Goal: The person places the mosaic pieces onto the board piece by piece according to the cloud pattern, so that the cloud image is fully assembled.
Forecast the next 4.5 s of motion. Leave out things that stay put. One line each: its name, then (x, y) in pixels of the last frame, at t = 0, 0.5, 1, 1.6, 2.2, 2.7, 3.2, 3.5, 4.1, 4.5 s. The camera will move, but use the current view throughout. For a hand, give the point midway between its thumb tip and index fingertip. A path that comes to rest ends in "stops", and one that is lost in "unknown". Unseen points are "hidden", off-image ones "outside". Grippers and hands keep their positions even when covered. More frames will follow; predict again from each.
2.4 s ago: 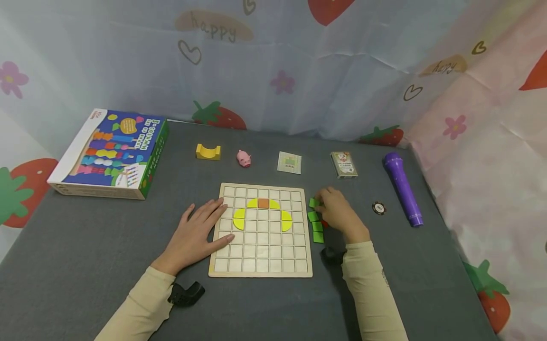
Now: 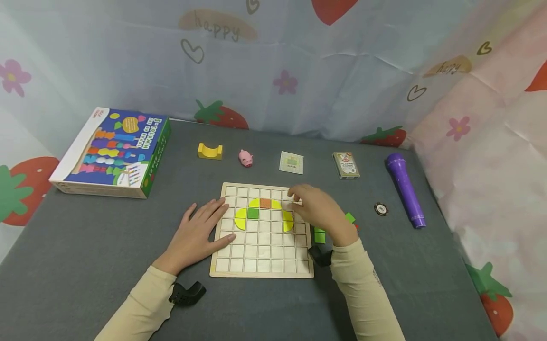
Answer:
green square tile: (326, 210) (326, 210) (326, 210) (299, 208) (269, 215) stops
right hand: (285, 201) (324, 203) (320, 207) (296, 207) (270, 215) (265, 215) (264, 215) (268, 211) (329, 207) (340, 218)

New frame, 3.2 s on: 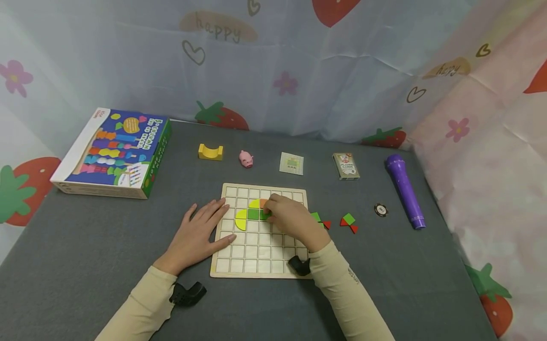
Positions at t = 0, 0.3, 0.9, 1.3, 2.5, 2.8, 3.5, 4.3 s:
green square tile: (349, 219) (349, 219) (349, 218) (349, 218) (330, 210) (310, 211) (277, 215) (277, 215)
right hand: (264, 216) (268, 211) (329, 208) (339, 218) (325, 209) (306, 209) (277, 212) (275, 214)

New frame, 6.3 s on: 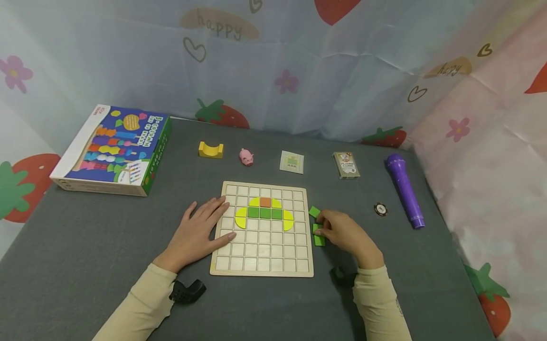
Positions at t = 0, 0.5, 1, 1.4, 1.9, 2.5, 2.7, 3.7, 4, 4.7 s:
green square tile: (317, 228) (320, 225) (308, 220) (278, 221) (256, 222) stops
right hand: (310, 224) (312, 224) (301, 220) (275, 222) (255, 222) (251, 223) (251, 223) (308, 208) (307, 209) (300, 210)

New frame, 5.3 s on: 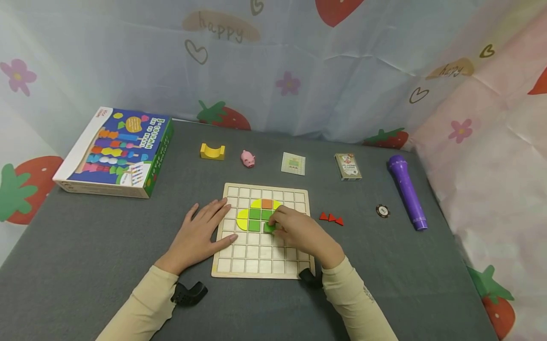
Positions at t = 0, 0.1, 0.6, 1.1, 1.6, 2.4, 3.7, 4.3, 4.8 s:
green square tile: (321, 242) (321, 242) (321, 242) (321, 242) (321, 242) (321, 239) (286, 228) (279, 226) (279, 226)
right hand: (269, 227) (268, 227) (265, 226) (266, 226) (302, 226) (314, 236) (284, 228) (276, 227) (276, 228)

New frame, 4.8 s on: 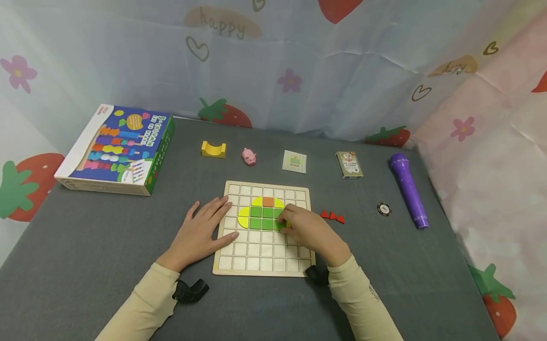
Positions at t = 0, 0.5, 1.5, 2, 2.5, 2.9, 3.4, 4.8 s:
red triangle tile: (341, 220) (341, 221) (342, 223) (309, 229) (282, 235) (284, 236) (278, 239) (279, 240)
right hand: (277, 226) (314, 212) (330, 221) (300, 228) (276, 235) (278, 234) (274, 236) (322, 213)

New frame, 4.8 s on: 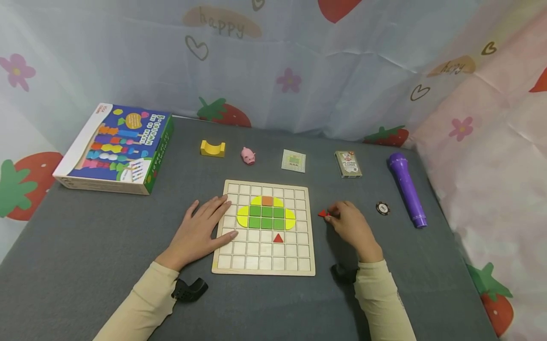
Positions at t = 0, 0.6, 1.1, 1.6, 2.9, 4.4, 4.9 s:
red triangle tile: (329, 216) (308, 219) (289, 222) (268, 234) (264, 239) stops
right hand: (321, 212) (310, 209) (282, 219) (267, 228) (261, 234) (315, 211) (313, 210)

